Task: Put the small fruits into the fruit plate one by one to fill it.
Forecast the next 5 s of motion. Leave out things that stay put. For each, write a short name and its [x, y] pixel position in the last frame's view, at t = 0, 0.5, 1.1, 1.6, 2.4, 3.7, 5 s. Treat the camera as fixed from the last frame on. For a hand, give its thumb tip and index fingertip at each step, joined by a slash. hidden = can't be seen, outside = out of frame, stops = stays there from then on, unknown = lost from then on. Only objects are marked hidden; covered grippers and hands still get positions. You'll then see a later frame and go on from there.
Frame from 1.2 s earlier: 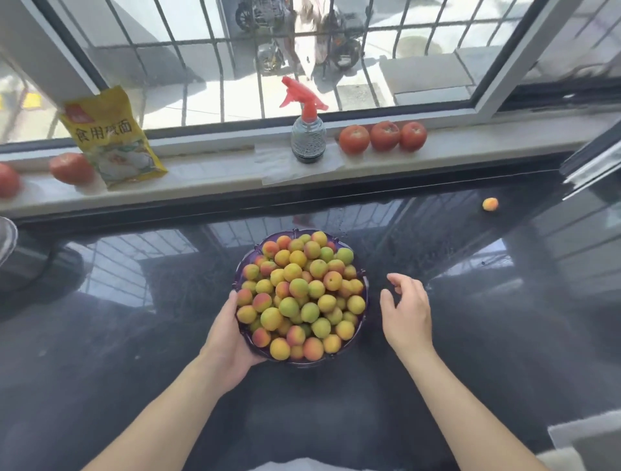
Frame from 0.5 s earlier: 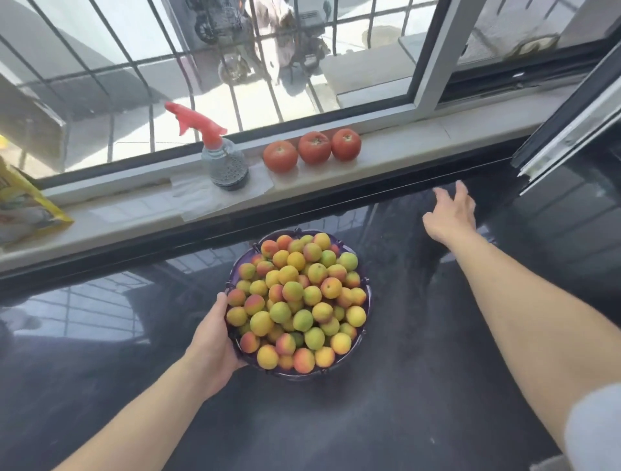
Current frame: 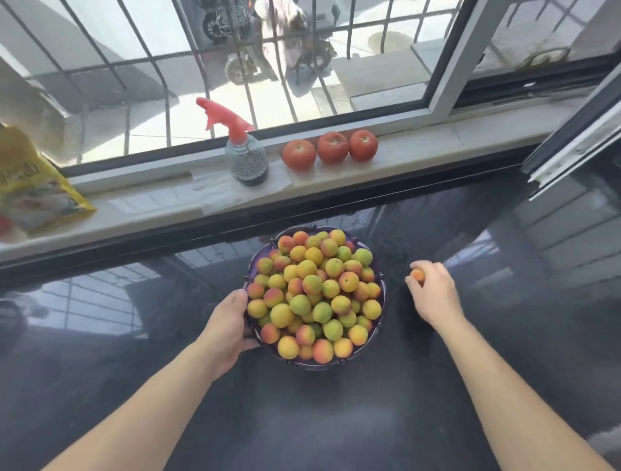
purple fruit plate filled with apricots: [314, 297] [305, 306] [303, 307] [268, 325] [256, 335] stops
small orange apricot: [417, 276] [279, 390] hidden hidden hidden hidden hidden
left hand: [246, 291]/[268, 291] [252, 347]/[254, 319] [251, 343]/[264, 318] [201, 350]/[213, 321] [203, 292]/[203, 274] [196, 328]/[198, 302] [237, 305]/[236, 287]
right hand: [411, 279]/[412, 269] [303, 362]/[307, 335] [325, 314]/[339, 288] [260, 352]/[271, 305] [279, 319]/[289, 280] [291, 305]/[297, 292] [250, 304]/[260, 282]

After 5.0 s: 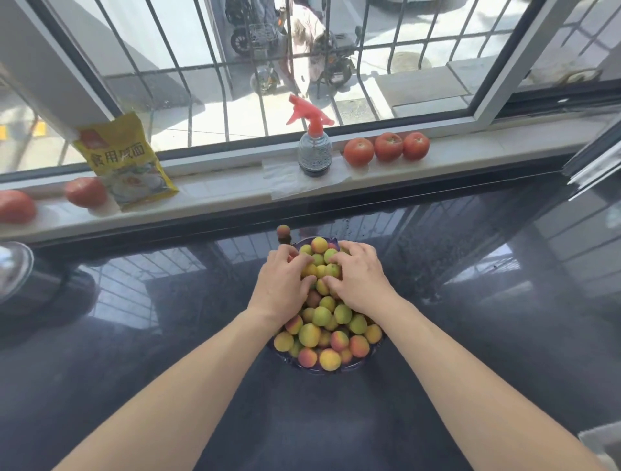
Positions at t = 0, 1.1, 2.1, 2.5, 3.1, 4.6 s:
small reddish apricot: [283, 231] [283, 231] [296, 241] [302, 245] hidden hidden
left hand: [310, 276]/[308, 261] [298, 284]/[298, 268] [279, 232]/[290, 231] [302, 247]/[308, 239] [294, 250]/[300, 230] [313, 320]/[315, 307]
right hand: [325, 275]/[330, 258] [325, 262]/[316, 246] [366, 242]/[357, 239] [370, 250]/[361, 248] [374, 258]/[365, 257] [359, 309]/[354, 287]

